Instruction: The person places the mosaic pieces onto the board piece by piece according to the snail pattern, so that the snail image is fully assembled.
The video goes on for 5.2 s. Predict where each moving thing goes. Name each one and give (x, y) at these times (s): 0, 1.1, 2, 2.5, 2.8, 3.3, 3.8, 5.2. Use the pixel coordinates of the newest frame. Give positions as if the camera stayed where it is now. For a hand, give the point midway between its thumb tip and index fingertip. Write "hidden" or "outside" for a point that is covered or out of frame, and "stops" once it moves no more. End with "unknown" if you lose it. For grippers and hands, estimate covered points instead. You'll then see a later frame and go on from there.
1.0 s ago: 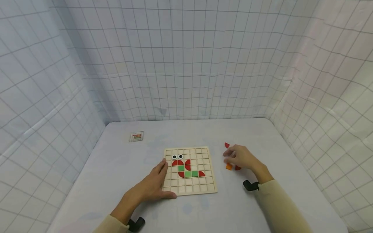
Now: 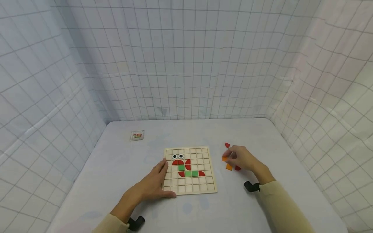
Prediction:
orange square tile: (225, 159) (200, 160) (193, 162) stops
orange square tile: (229, 167) (229, 167) (229, 167) (229, 167) (229, 167) (229, 167) (229, 167) (221, 165)
right hand: (219, 159) (194, 160) (188, 163) (190, 163) (196, 162) (211, 164) (220, 168) (214, 165)

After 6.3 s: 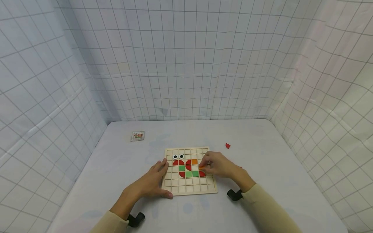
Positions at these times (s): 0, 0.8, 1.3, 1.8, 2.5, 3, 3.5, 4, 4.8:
right hand: (196, 169) (192, 169) (189, 170) (192, 166) (210, 153) (218, 147) stops

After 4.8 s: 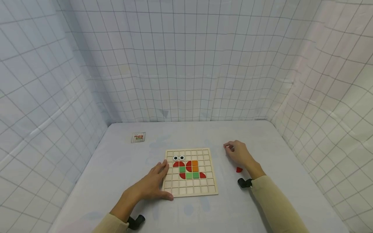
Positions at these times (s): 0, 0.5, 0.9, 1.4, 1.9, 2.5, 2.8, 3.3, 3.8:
red quarter-circle tile: (226, 148) (226, 149) (224, 148) (220, 149) (214, 151) (204, 156) (202, 158) stops
right hand: (220, 148) (219, 150) (218, 147) (214, 149) (208, 150) (198, 155) (196, 157) stops

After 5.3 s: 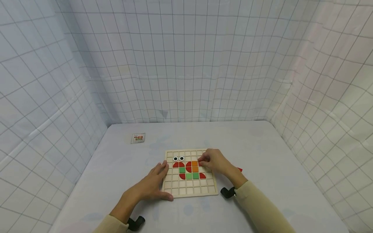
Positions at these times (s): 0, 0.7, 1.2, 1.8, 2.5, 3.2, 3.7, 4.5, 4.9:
red quarter-circle tile: (240, 170) hidden hidden hidden hidden (241, 170) (241, 170) (235, 169) (230, 169)
right hand: (194, 163) (195, 163) (198, 164) (208, 164) (221, 168) (232, 171) (234, 172) (229, 170) (224, 170)

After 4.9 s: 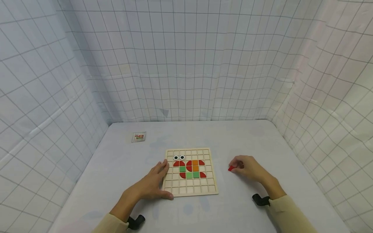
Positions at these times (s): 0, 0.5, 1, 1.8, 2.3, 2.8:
red quarter-circle tile: (231, 168) (223, 165) (212, 166) (203, 168) stops
right hand: (225, 169) (218, 166) (206, 165) (198, 166) (197, 167) (196, 169)

